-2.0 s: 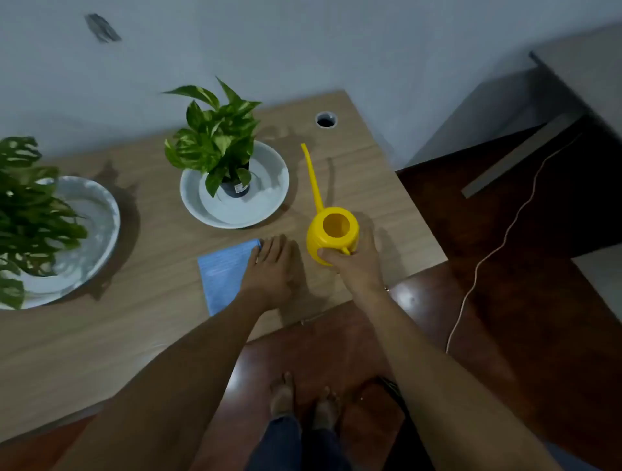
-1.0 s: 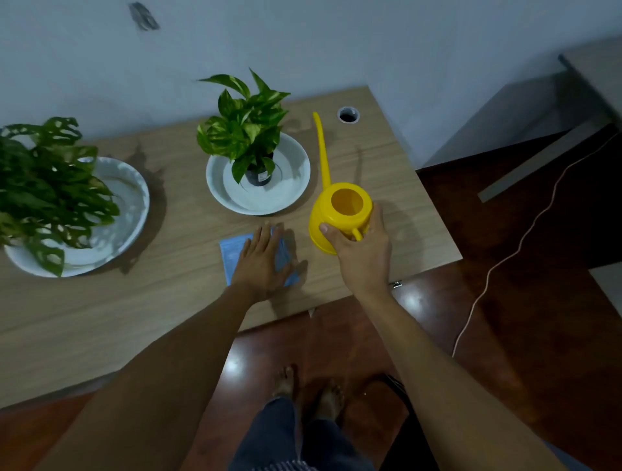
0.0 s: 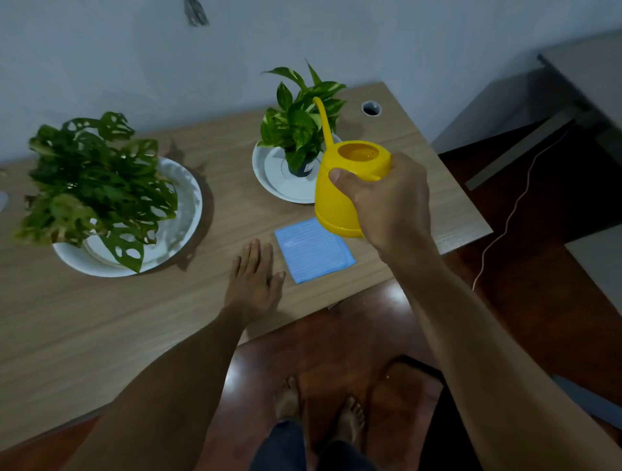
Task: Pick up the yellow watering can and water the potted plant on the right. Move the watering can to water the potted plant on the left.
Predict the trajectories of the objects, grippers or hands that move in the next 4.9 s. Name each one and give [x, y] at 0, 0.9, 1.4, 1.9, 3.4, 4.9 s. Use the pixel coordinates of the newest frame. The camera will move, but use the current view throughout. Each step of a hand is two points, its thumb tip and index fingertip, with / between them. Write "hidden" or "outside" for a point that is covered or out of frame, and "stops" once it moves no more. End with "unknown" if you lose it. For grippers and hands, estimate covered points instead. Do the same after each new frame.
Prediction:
yellow watering can: [348, 183] [381, 177] [363, 170] [377, 180] [390, 174] [140, 231]
left hand: [280, 272]/[266, 247] [280, 271]/[265, 245] [280, 271]/[265, 245] [279, 271]/[265, 246] [279, 270]/[265, 245] [192, 306]/[165, 286]
right hand: [334, 163]/[370, 158] [362, 155]/[400, 153] [346, 147]/[378, 142] [360, 155]/[398, 159] [373, 148]/[413, 144] [101, 228]/[139, 191]

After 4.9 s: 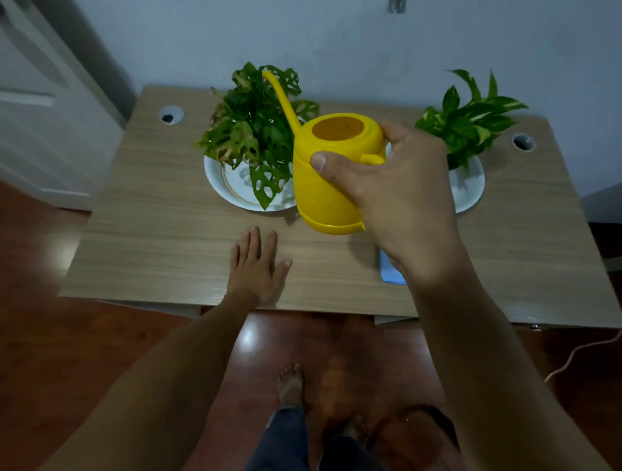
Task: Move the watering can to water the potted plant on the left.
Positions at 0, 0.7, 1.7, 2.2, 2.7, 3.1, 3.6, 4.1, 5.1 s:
yellow watering can: [333, 167] [342, 173] [338, 179] [342, 149] [331, 170] [351, 165] [316, 151] [336, 183] [328, 160]
right hand: [315, 151]/[344, 133] [312, 157]/[340, 136] [305, 161]/[335, 142] [312, 125]/[365, 128] [301, 154]/[333, 133] [320, 146]/[366, 140] [283, 134]/[335, 129] [304, 167]/[345, 142] [319, 156]/[346, 130]

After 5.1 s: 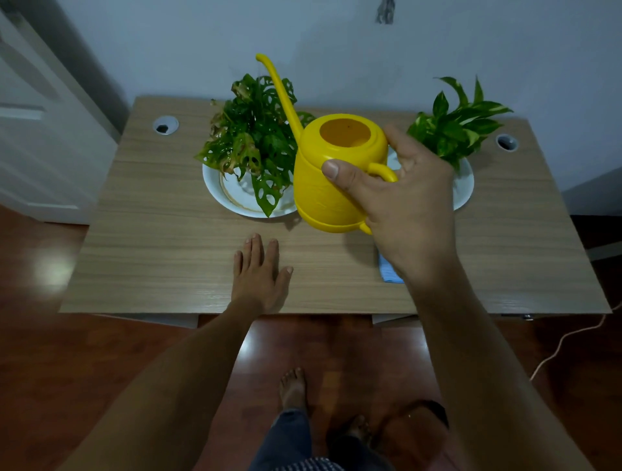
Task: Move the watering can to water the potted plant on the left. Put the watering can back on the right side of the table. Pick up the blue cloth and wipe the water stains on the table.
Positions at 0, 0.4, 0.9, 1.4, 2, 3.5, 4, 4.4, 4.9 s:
yellow watering can: [336, 168] [371, 177] [518, 222] [557, 257] [512, 257] stops
blue cloth: [389, 269] [389, 269] [389, 269] [389, 269] [389, 269] [402, 257] [379, 234] [380, 226] [367, 215]
left hand: [286, 265]/[270, 238] [314, 262]/[296, 235] [418, 265]/[392, 232] [501, 280]/[473, 245] [486, 280]/[466, 247] [378, 239]/[382, 231] [362, 204]/[367, 200] [358, 212]/[349, 196] [351, 258]/[320, 219]
right hand: [331, 165]/[353, 140] [377, 178]/[404, 154] [554, 233]/[570, 209] [584, 264]/[605, 250] [529, 265]/[557, 253] [425, 236]/[430, 232] [415, 229]/[404, 222] [402, 235]/[407, 223] [349, 211]/[364, 193]

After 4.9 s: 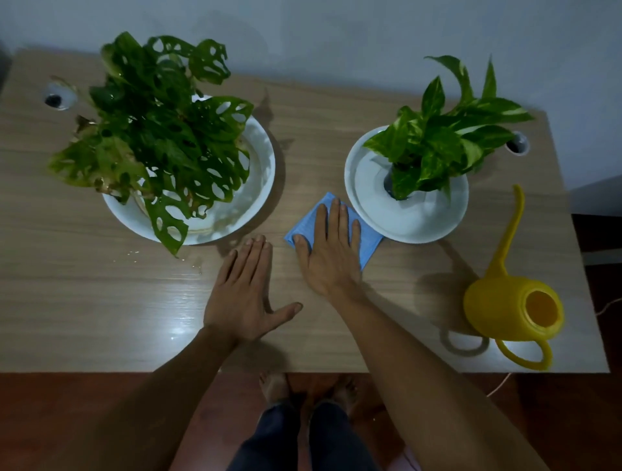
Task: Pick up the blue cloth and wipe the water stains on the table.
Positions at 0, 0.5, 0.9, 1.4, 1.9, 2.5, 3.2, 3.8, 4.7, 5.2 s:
blue cloth: [332, 233] [317, 186] [316, 161] [314, 169] [313, 127] [309, 191] [299, 226] [191, 281] [91, 219] [89, 145]
left hand: [298, 302]/[263, 244] [298, 301]/[262, 244] [298, 301]/[262, 245] [297, 300]/[261, 244] [295, 300]/[261, 244] [298, 303]/[262, 244] [210, 305]/[148, 261] [92, 294]/[40, 246] [33, 269]/[7, 232] [40, 267]/[13, 232]
right hand: [303, 235]/[327, 209] [294, 175]/[331, 162] [293, 153]/[324, 137] [293, 166]/[313, 145] [292, 125]/[300, 104] [282, 196]/[278, 172] [273, 229]/[275, 202] [162, 282]/[178, 248] [66, 218]/[86, 188] [72, 136]/[108, 116]

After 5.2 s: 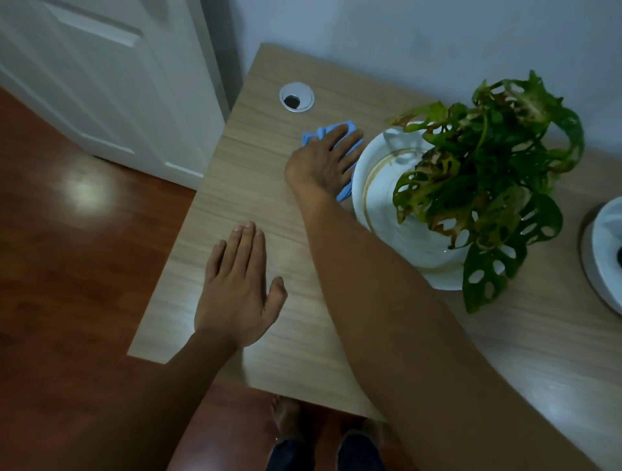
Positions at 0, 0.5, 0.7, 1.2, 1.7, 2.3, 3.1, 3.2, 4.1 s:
blue cloth: [333, 157] [343, 132] [317, 185] [344, 131] [336, 142] [382, 301] outside outside outside
left hand: [277, 276]/[253, 233] [278, 277]/[255, 233] [277, 277]/[255, 234] [277, 278]/[254, 233] [277, 278]/[255, 233] [331, 318]/[306, 269] [620, 413]/[592, 351] outside/[613, 357] [611, 413]/[597, 353]
right hand: [319, 144]/[354, 131] [325, 136]/[353, 111] [295, 185]/[307, 153] [324, 129]/[355, 108] [317, 142]/[338, 113] [361, 318]/[352, 281] [621, 365]/[621, 331] outside outside

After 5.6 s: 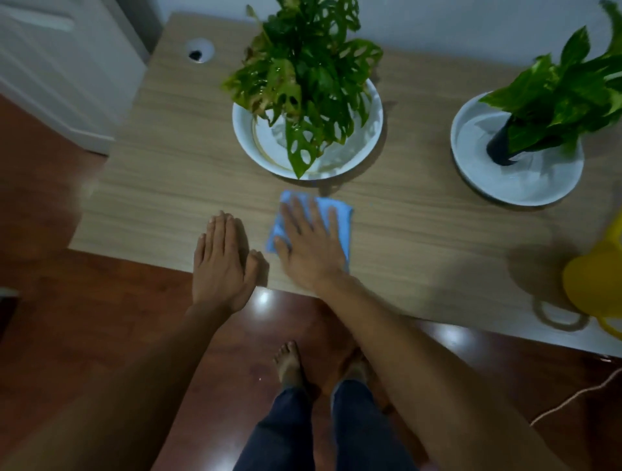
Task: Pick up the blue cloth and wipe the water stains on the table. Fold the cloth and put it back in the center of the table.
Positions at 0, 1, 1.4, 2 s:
blue cloth: [311, 229] [375, 260] [420, 252] [456, 261]
left hand: [252, 253]/[227, 219] [351, 216]/[344, 236] [407, 210]/[406, 216] [433, 257]/[429, 233]
right hand: [279, 237]/[287, 205] [422, 205]/[366, 223] [439, 238]/[422, 240] [487, 258]/[483, 261]

